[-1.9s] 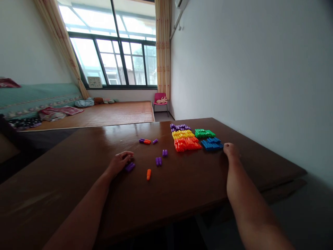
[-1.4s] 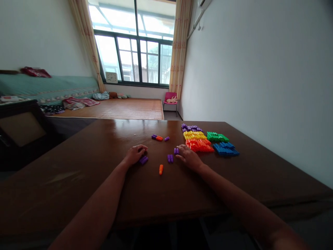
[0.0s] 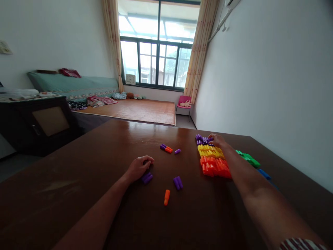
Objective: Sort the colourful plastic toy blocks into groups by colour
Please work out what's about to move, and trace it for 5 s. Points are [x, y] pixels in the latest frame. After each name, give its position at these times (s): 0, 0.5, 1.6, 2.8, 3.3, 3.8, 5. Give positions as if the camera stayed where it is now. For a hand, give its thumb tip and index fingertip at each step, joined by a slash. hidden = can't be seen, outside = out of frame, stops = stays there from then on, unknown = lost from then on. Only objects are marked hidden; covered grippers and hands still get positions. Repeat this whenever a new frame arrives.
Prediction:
purple double block: [163, 147] [163, 147] [163, 147] [156, 161] [158, 164] [163, 161] [204, 136]
orange double block: [169, 150] [169, 150] [169, 150] [165, 158] [166, 156] stops
left hand: [152, 162]/[154, 163] [151, 163]/[154, 163] [152, 162]/[154, 163] [154, 165]/[154, 160] [152, 159]/[152, 156] [152, 158]/[152, 157] [151, 159]/[153, 159]
right hand: [210, 143]/[209, 139] [191, 143]/[186, 141] unknown

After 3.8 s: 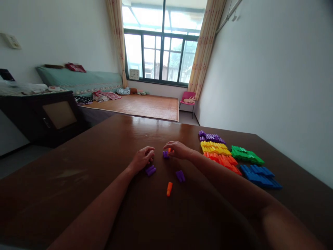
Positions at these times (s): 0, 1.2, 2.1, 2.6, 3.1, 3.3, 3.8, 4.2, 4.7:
purple double block: [166, 155] [208, 132] hidden hidden hidden hidden hidden hidden hidden
purple double block: [151, 170] [151, 170] [156, 171] [211, 132] [206, 135] hidden hidden hidden hidden
purple double block: [180, 176] [180, 176] [180, 176] [180, 176] [180, 176] [180, 176] [182, 176] [187, 174] [209, 133]
right hand: [170, 154]/[165, 150] [207, 134]/[205, 132] [158, 178]/[149, 175] [212, 135]/[208, 131] [207, 138]/[204, 134] [202, 138]/[198, 136] [182, 185]/[177, 176] [193, 183]/[181, 175] [206, 136]/[205, 134]

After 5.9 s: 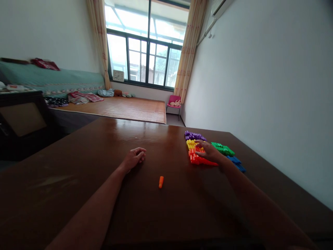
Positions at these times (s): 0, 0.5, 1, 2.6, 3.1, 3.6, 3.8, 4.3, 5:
pile of colourful toy blocks: [208, 149] [208, 149] [208, 149] [208, 149] [208, 149] [208, 149] [208, 151] [209, 151] [201, 152]
left hand: [146, 153]/[147, 153] [146, 153]/[147, 153] [146, 154]/[147, 153] [153, 148]/[150, 149] [178, 139]/[179, 142] [188, 141]/[186, 138] [189, 142]/[189, 139] [192, 144]/[189, 140] [191, 145]/[189, 145]
right hand: [195, 154]/[192, 144] [195, 158]/[192, 151] [166, 187]/[161, 190] [251, 150]/[243, 155] [246, 149]/[239, 149] [229, 143]/[225, 142] [229, 144]/[224, 144] [228, 145]/[223, 144] [214, 148]/[211, 147]

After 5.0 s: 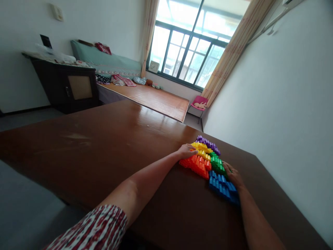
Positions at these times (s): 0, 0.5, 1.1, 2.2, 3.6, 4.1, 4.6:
pile of colourful toy blocks: [209, 164] [192, 157] [165, 150] [155, 150] [165, 156] [158, 158] [149, 158]
left hand: [200, 152]/[198, 151] [179, 149]/[179, 149] [156, 133]/[159, 136] [146, 125]/[148, 130] [147, 126]/[150, 131] [151, 130]/[154, 132] [143, 126]/[145, 124]
right hand: [227, 166]/[224, 164] [199, 155]/[199, 154] [172, 137]/[171, 135] [210, 134]/[209, 135] unknown

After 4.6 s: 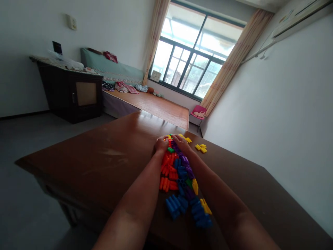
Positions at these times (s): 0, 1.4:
pile of colourful toy blocks: [180, 172] [176, 159]
left hand: [168, 138]/[169, 137] [187, 174]/[190, 172]
right hand: [174, 136]/[171, 137] [191, 150]/[190, 148]

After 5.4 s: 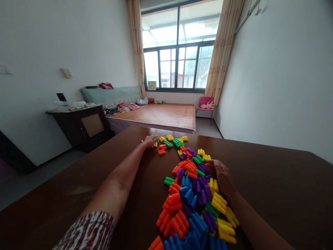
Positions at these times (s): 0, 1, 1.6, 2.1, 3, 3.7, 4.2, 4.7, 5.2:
pile of colourful toy blocks: [190, 191] [191, 188] [188, 202] [189, 194] [190, 214] [192, 197] [191, 190] [185, 183] [185, 182]
left hand: [161, 138]/[161, 138] [184, 140]/[181, 140] [195, 166]/[196, 166] [193, 138]/[191, 137] [187, 172]/[191, 169] outside [171, 191]/[177, 180] [167, 160]/[169, 163] [163, 162]/[166, 164]
right hand: [215, 161]/[209, 163] [213, 160]/[207, 164] [214, 160]/[209, 163] [219, 159]/[212, 160] [203, 172]/[194, 170] [228, 170]/[221, 172] outside/[229, 200] [215, 189]/[213, 174] [226, 181]/[222, 177]

